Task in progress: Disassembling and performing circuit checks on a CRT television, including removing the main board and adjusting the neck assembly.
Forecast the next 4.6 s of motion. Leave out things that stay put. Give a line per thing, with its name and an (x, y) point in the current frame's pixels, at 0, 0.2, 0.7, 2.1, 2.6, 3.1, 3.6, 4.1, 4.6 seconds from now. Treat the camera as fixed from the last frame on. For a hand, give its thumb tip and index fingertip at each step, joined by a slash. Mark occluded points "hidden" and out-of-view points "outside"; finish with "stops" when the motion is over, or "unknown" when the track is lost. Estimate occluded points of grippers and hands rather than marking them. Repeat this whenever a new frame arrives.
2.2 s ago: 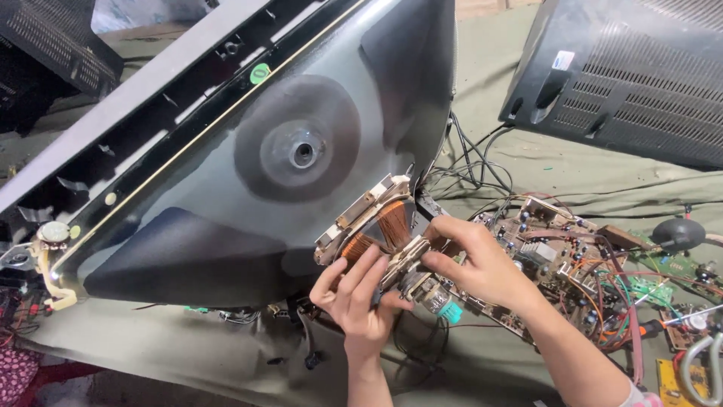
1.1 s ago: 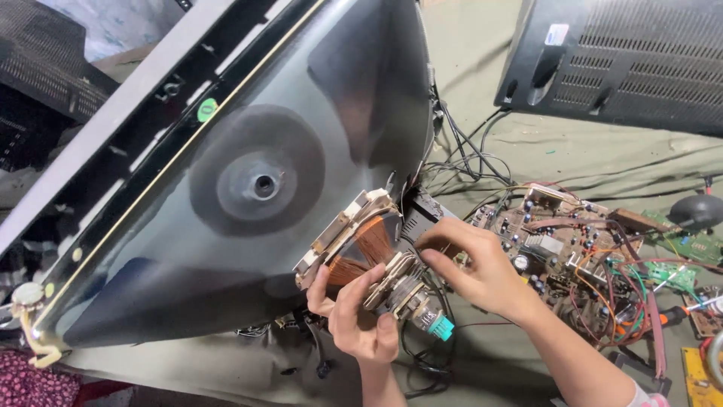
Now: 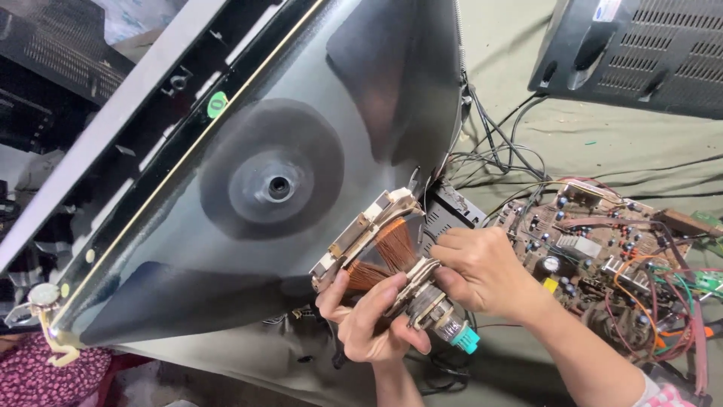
left hand: (426, 343)/(398, 290) (425, 339)/(398, 290) (430, 341)/(397, 288) (433, 336)/(391, 283) (402, 309)/(380, 304) (392, 309)/(381, 301) (382, 308)/(382, 302) (394, 311)/(386, 300) (375, 297)/(377, 279)
right hand: (434, 270)/(456, 273) (437, 268)/(456, 271) (439, 262)/(457, 269) (433, 263)/(448, 269) (449, 277)/(428, 251) (451, 281)/(440, 258) (470, 277)/(459, 262) (464, 282)/(462, 274) (556, 351)/(554, 331)

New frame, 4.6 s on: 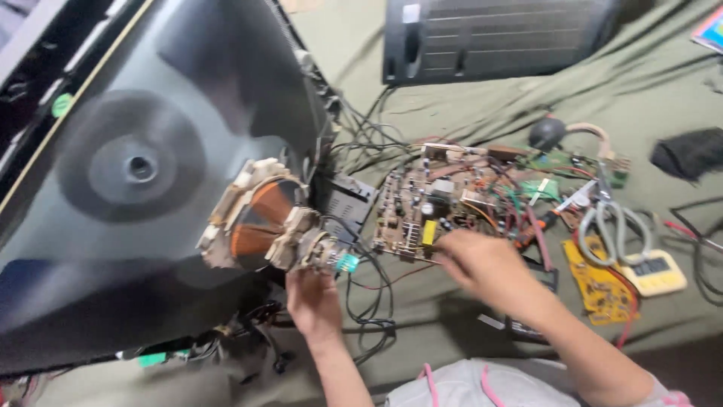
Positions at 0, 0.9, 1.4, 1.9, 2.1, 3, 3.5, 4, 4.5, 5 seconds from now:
grey-handled scissors: (610, 215) (640, 235) (477, 347) (361, 355) (356, 353) (345, 340) (375, 349) (608, 236) (635, 201) (594, 235)
left hand: (298, 274)/(297, 259) (316, 266)/(313, 243) (306, 265)/(306, 263) (302, 281)/(303, 285) (300, 285)/(302, 285) (319, 294)/(315, 283) (293, 305)/(293, 306) (448, 330)/(449, 328) (416, 306)/(421, 299) (355, 276)/(319, 267)
right hand: (447, 263)/(443, 248) (625, 262)/(657, 262) (458, 353)/(468, 341) (349, 374)/(384, 348) (339, 368)/(375, 351) (330, 340)/(356, 355) (369, 379)/(397, 373) (591, 257)/(623, 251) (617, 206)/(645, 195) (376, 224)/(367, 216)

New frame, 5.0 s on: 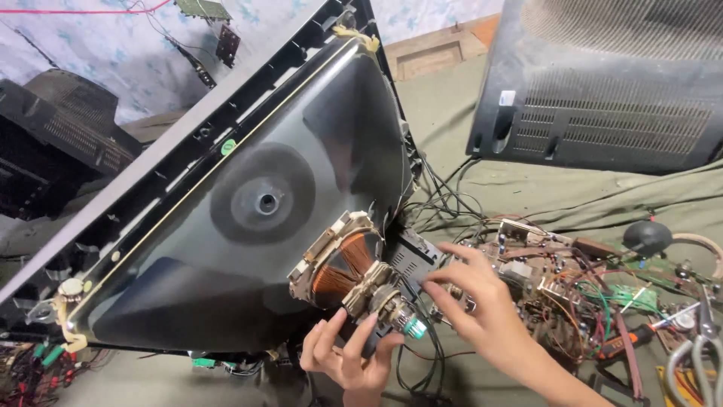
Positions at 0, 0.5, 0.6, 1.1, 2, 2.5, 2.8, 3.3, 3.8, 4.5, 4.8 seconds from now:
left hand: (403, 336)/(371, 316) (382, 313)/(346, 298) (378, 314)/(344, 301) (384, 314)/(350, 308) (385, 318)/(344, 307) (349, 324)/(323, 315) (388, 325)/(334, 308) (392, 336)/(347, 309) (392, 330)/(344, 308) (382, 305)/(353, 282) (392, 304)/(358, 276)
right hand: (434, 291)/(427, 281) (390, 269)/(381, 265) (385, 270)/(384, 272) (384, 270)/(386, 281) (385, 271)/(385, 281) (373, 271)/(389, 298) (381, 269)/(402, 299) (383, 276)/(400, 305) (383, 270)/(394, 307) (403, 270)/(386, 285) (403, 273)/(388, 283)

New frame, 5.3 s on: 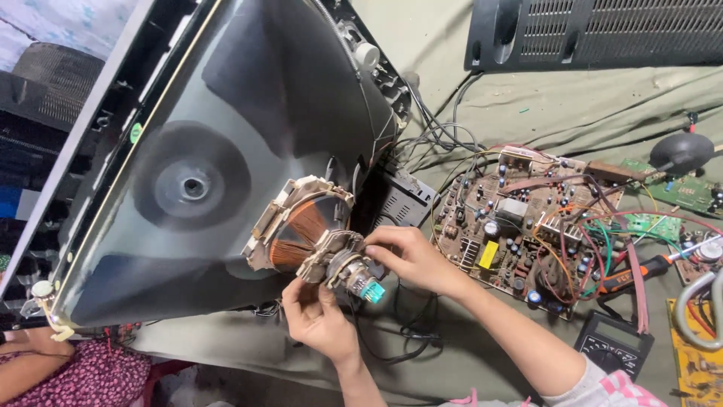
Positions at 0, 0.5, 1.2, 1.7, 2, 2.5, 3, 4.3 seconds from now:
left hand: (326, 283)/(306, 276) (329, 292)/(322, 285) (335, 294)/(325, 283) (330, 288)/(322, 285) (348, 307)/(344, 298) (330, 314)/(364, 287) (339, 309)/(371, 283) (341, 304)/(314, 308)
right hand: (372, 252)/(367, 252) (382, 250)/(377, 246) (378, 254)/(380, 252) (379, 262)/(384, 264) (357, 319)/(364, 279) (357, 311)/(372, 308) (380, 297)/(379, 330) (353, 264)/(342, 247)

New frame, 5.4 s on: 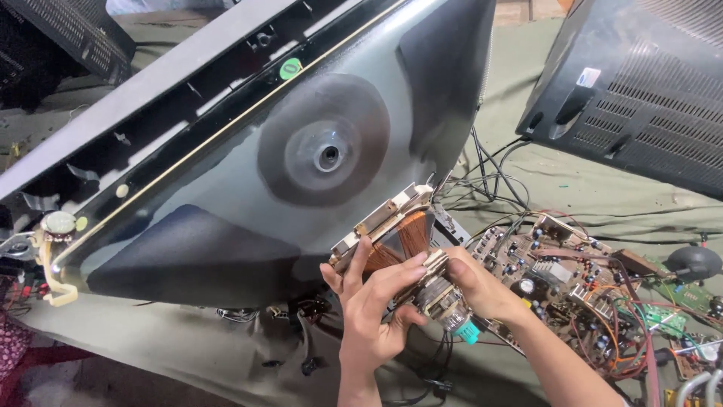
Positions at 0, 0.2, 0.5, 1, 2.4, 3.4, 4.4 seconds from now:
left hand: (435, 307)/(422, 273) (429, 311)/(418, 266) (424, 319)/(418, 277) (432, 317)/(428, 302) (447, 317)/(424, 306) (436, 315)/(423, 306) (420, 306)/(417, 309)
right hand: (453, 262)/(434, 282) (448, 265)/(413, 285) (446, 272)/(413, 288) (459, 272)/(456, 276) (454, 277)/(467, 301) (455, 275)/(466, 287) (460, 266)/(429, 280)

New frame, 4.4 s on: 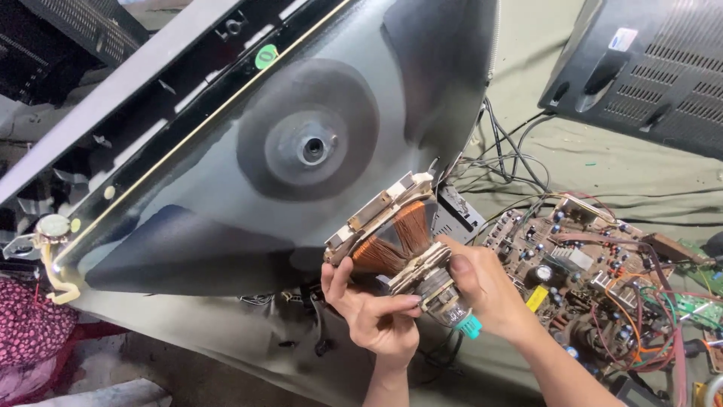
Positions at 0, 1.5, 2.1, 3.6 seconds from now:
left hand: (418, 299)/(416, 302) (420, 295)/(430, 289) (427, 300)/(432, 297) (420, 335)/(392, 282)
right hand: (460, 260)/(433, 270) (481, 254)/(438, 271) (465, 260)/(466, 285) (447, 302)/(429, 256)

